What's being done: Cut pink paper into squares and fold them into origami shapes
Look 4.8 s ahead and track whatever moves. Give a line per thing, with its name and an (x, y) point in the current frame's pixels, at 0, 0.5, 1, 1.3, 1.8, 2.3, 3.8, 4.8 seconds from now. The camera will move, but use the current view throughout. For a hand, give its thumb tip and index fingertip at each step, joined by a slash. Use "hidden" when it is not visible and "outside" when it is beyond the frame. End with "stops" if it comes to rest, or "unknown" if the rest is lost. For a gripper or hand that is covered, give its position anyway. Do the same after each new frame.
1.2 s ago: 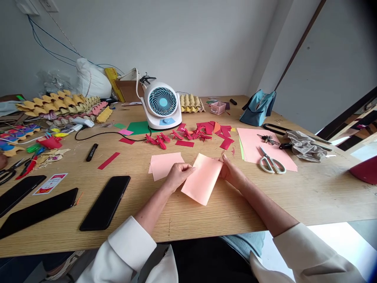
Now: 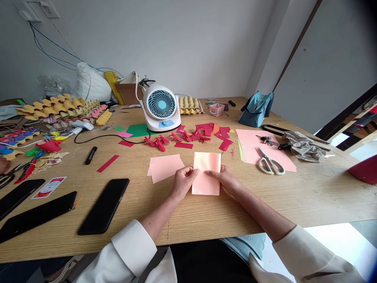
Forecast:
pink paper square: (207, 174) (206, 174) (203, 172) (201, 171) (204, 174) (202, 172) (200, 171) (196, 165)
left hand: (199, 170)/(194, 178) (204, 176)/(198, 180) (201, 173)/(197, 175) (199, 171)/(196, 175) (201, 173)/(198, 176) (199, 171)/(193, 177) (198, 171)/(197, 171) (193, 166)/(192, 166)
right hand: (206, 172)/(204, 169) (206, 172)/(205, 170) (213, 165)/(218, 169) (211, 168)/(212, 169) (207, 172)/(206, 173) (211, 169)/(217, 173) (211, 169)/(217, 176) (209, 176)/(213, 180)

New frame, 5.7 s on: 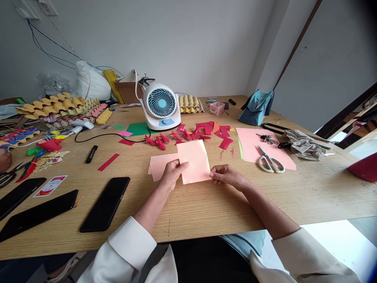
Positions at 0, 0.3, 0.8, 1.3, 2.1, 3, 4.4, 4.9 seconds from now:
pink paper square: (194, 162) (200, 166) (202, 166) (207, 170) (202, 170) (204, 174) (203, 175) (203, 177)
left hand: (191, 163)/(191, 163) (197, 167)/(196, 167) (201, 169)/(198, 169) (207, 176)/(205, 174) (201, 169)/(200, 167) (207, 176)/(204, 170) (207, 177)/(205, 171) (196, 166)/(197, 165)
right hand: (209, 176)/(211, 179) (210, 167)/(215, 178) (214, 161)/(215, 168) (217, 160)/(216, 165) (214, 162)/(213, 168) (216, 160)/(216, 164) (212, 165)/(211, 173) (211, 170)/(216, 182)

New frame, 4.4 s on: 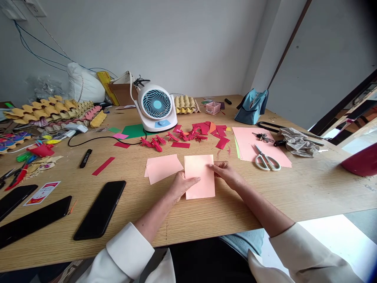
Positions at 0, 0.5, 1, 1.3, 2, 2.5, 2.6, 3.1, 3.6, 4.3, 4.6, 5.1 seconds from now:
pink paper square: (200, 176) (200, 179) (197, 200) (197, 208) (196, 206) (183, 189) (183, 189) (184, 187) (190, 187) (196, 166) (196, 169) (194, 166)
left hand: (204, 178)/(202, 172) (192, 167)/(194, 166) (196, 181)/(189, 184) (198, 188)/(193, 188) (198, 177)/(182, 182) (181, 163)/(181, 172) (180, 162)/(181, 171) (180, 162)/(181, 169) (177, 159)/(180, 164) (194, 171)/(192, 167) (194, 171)/(192, 168) (191, 167)/(191, 166)
right hand: (208, 165)/(207, 174) (208, 170)/(213, 182) (199, 188)/(209, 195) (198, 193)/(211, 197) (198, 188)/(207, 196) (201, 187)/(205, 199) (202, 186)/(205, 199) (205, 173)/(206, 183) (203, 177)/(210, 186) (208, 164)/(210, 172) (208, 163)/(213, 174) (203, 169)/(210, 179)

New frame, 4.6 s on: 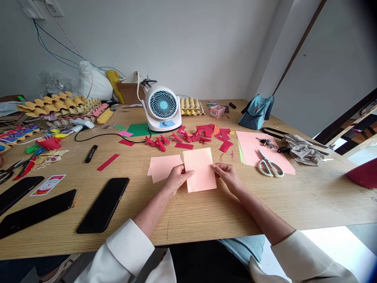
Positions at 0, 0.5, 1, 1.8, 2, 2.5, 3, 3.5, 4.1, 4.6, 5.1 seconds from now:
pink paper square: (200, 170) (198, 167) (194, 162) (187, 158) (187, 157) (180, 152) (175, 152) stops
white-handled scissors: (268, 164) (268, 164) (268, 164) (248, 161) (243, 160) (229, 158) (209, 183) (209, 182) (211, 180) stops
left hand: (197, 172)/(195, 169) (195, 168)/(194, 167) (192, 165)/(191, 163) (185, 161)/(184, 159) (184, 161)/(183, 160) (177, 157)/(176, 156) (172, 156)/(171, 154) (172, 156)/(171, 154) (175, 157)/(174, 155) stops
right hand: (212, 165)/(217, 176) (206, 171)/(212, 181) (204, 177)/(208, 186) unknown

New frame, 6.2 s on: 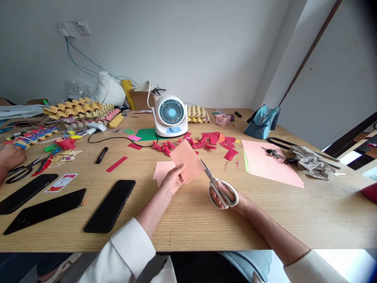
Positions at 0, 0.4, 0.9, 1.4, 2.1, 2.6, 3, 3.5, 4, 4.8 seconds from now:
pink paper square: (187, 161) (192, 164) (191, 163) (195, 166) (195, 165) (192, 166) (195, 168) (196, 169) (197, 170) (200, 173)
left hand: (186, 165)/(185, 164) (190, 168)/(190, 166) (190, 168)/(189, 165) (193, 170)/(193, 168) (192, 170)/(191, 167) (187, 166)/(188, 163) (191, 168)/(189, 167) (192, 169)/(191, 167) (193, 169)/(193, 168) (196, 172)/(195, 170)

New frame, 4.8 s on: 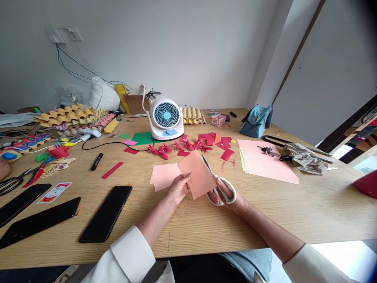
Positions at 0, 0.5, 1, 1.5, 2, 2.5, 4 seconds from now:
right hand: (216, 178)/(212, 192) (216, 178)/(211, 192) (217, 177)/(215, 199) (218, 176)/(218, 196) stops

